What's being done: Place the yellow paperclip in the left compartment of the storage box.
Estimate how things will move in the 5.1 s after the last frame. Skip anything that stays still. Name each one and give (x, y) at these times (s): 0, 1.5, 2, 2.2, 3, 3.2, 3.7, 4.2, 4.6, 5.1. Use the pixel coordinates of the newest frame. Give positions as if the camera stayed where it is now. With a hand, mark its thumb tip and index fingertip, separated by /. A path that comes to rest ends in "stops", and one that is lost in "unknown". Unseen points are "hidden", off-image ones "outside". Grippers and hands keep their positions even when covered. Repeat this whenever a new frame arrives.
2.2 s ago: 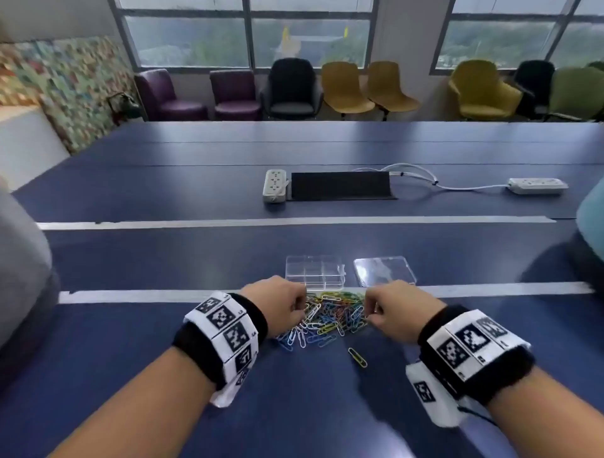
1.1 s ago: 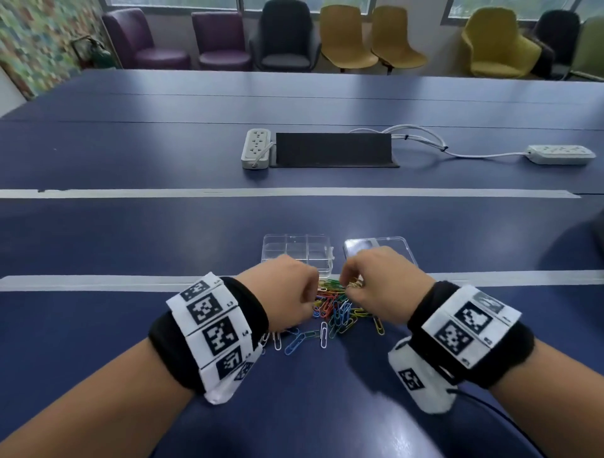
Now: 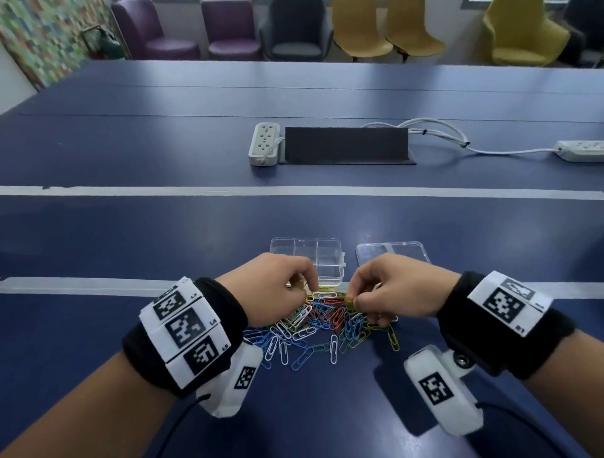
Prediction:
left hand: (299, 284)/(320, 288) (292, 282)/(292, 279) (284, 259)/(292, 254) (281, 264)/(293, 231) (269, 263)/(283, 218) (272, 266)/(284, 221) (306, 303)/(302, 302) (339, 290)/(340, 284) (334, 291)/(330, 298) (349, 313)/(338, 297)
right hand: (353, 301)/(348, 306) (331, 290)/(337, 298) (306, 268)/(307, 273) (294, 255)/(287, 260) (289, 241)/(262, 241) (310, 222)/(281, 227) (360, 288)/(364, 291) (369, 293)/(356, 291) (385, 292)/(381, 300) (370, 293)/(370, 298)

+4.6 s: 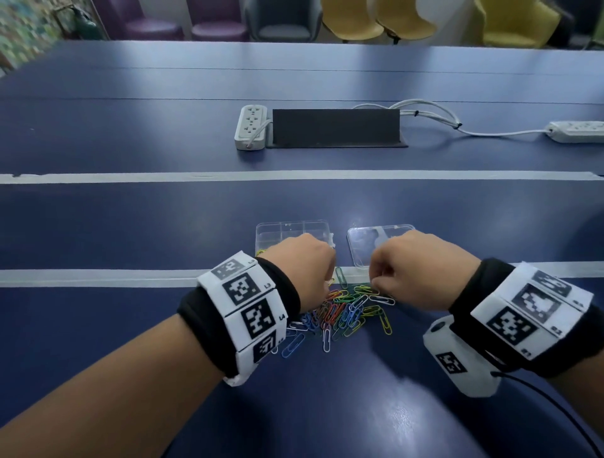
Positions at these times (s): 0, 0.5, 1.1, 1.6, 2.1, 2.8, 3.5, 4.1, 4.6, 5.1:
bunch of yellow paperclips: hidden hidden (382, 297) (386, 288) (394, 312) (389, 312) (368, 284) (350, 260) (264, 251) (267, 253)
left hand: (324, 276)/(321, 283) (341, 298)/(329, 283) (339, 282)/(335, 281) (341, 285)/(344, 297) (346, 313)/(333, 304) (339, 283)/(331, 287) (287, 258)/(295, 265) (261, 240)/(288, 225) (248, 265)/(252, 247) (258, 259)/(263, 239)
right hand: (377, 275)/(373, 284) (361, 276)/(362, 282) (370, 301)/(356, 302) (385, 288)/(359, 296) (381, 319)/(379, 319) (372, 321)/(358, 328) (362, 341)/(350, 327) (337, 275)/(330, 280) (258, 232)/(247, 236) (272, 235)/(249, 237)

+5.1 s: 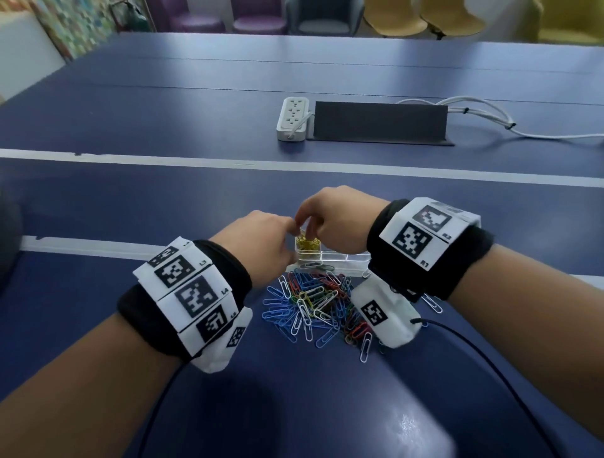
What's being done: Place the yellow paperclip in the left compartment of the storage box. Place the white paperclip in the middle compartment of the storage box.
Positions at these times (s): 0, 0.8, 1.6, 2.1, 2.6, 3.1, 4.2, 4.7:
left hand: (299, 247)/(303, 228) (302, 265)/(297, 242) (305, 305)/(302, 302) (320, 311)/(312, 302) (299, 272)/(312, 282) (327, 292)/(331, 308) (342, 313)/(327, 309) (320, 291)/(320, 297)
right hand: (314, 224)/(290, 224) (318, 230)/(296, 233) (327, 227)/(295, 229) (337, 289)/(326, 298) (318, 294)/(316, 294) (378, 279)/(357, 287) (371, 328)/(370, 330) (380, 302)/(364, 301)

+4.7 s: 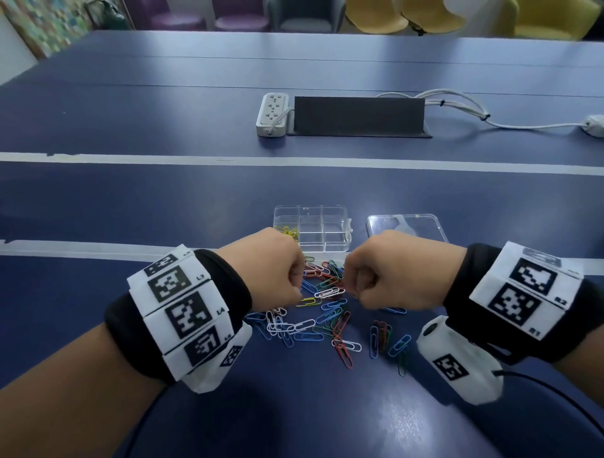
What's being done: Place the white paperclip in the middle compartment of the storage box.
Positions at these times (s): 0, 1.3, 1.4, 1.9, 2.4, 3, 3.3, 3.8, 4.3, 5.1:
bunch of white paperclips: hidden hidden hidden hidden hidden hidden hidden (381, 249) (314, 255) (317, 259)
left hand: (299, 282)/(299, 289) (284, 217)/(291, 215) (287, 209)/(295, 213) (278, 218)/(291, 216) (303, 253)/(299, 255) (317, 262)/(316, 271) (322, 258)/(317, 255) (281, 242)/(286, 252) (295, 257)/(296, 257) (239, 258)/(251, 263)
right hand: (358, 291)/(342, 291) (296, 203)/(285, 193) (302, 204)/(290, 180) (310, 214)/(285, 221) (338, 230)/(322, 242) (367, 235)/(361, 237) (388, 251)/(387, 261) (370, 256)/(355, 254) (303, 263)/(289, 262) (299, 258)/(289, 254)

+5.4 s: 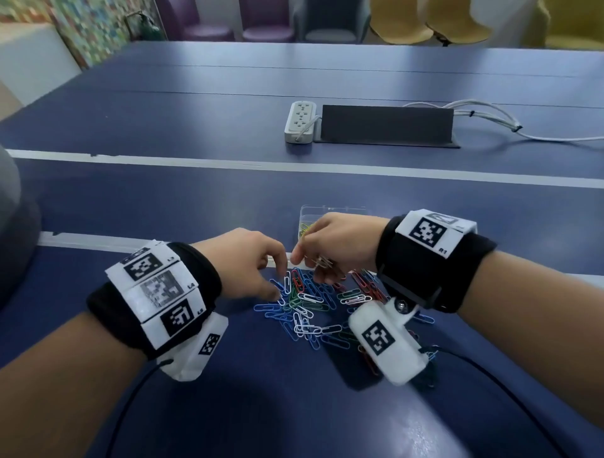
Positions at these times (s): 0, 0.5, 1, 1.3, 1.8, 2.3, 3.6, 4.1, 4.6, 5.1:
bunch of white paperclips: (324, 263) hidden hidden hidden (356, 216) (335, 238) stops
bunch of white paperclips: hidden hidden hidden hidden hidden hidden (350, 275) (351, 280) (336, 298) (319, 294)
left hand: (284, 292)/(285, 278) (273, 280)/(264, 281) (308, 228)/(309, 231) (332, 218)/(336, 215) (330, 217)/(347, 199) (316, 215)/(320, 203) (317, 285)/(314, 284) (310, 281)/(308, 290) (314, 291)/(302, 291) (304, 278)/(293, 279)
right hand: (301, 255)/(297, 265) (280, 282)/(286, 270) (341, 222)/(342, 218) (340, 229)/(333, 223) (341, 213)/(332, 208) (332, 202)/(314, 198) (347, 272)/(344, 276) (352, 276)/(337, 280) (308, 321)/(320, 319) (320, 295)/(330, 308)

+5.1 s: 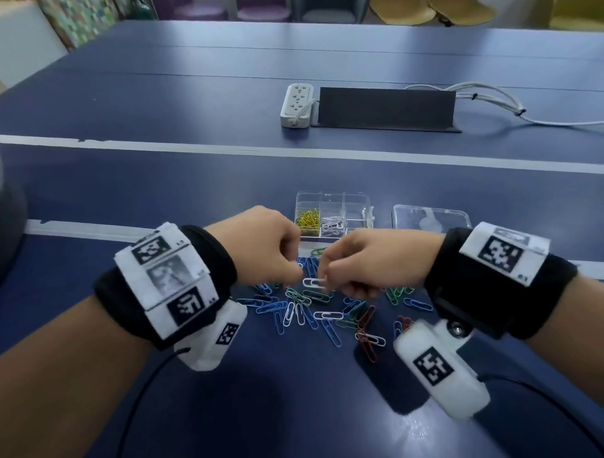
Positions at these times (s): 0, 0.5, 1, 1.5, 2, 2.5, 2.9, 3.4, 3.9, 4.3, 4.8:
bunch of white paperclips: (316, 282) (344, 265) (328, 291) (335, 289) (342, 288) (349, 287) (337, 267) (343, 256) (340, 233) (338, 218) (334, 223)
left hand: (301, 266)/(290, 267) (288, 265)/(291, 283) (304, 297)/(307, 292) (298, 286)/(294, 285) (305, 284)/(302, 290) (290, 291)/(295, 282) (290, 315)/(300, 308) (297, 311)/(290, 308) (334, 202)/(334, 193) (338, 198)/(345, 176) (335, 182)/(342, 161)
right hand: (318, 283)/(327, 296) (332, 292)/(345, 282) (315, 292)/(311, 297) (320, 279)/(334, 284) (333, 279)/(339, 298) (331, 306)/(344, 303) (333, 301)/(334, 288) (334, 274)/(320, 271) (338, 208)/(324, 198) (351, 199)/(340, 193) (362, 200)/(337, 198)

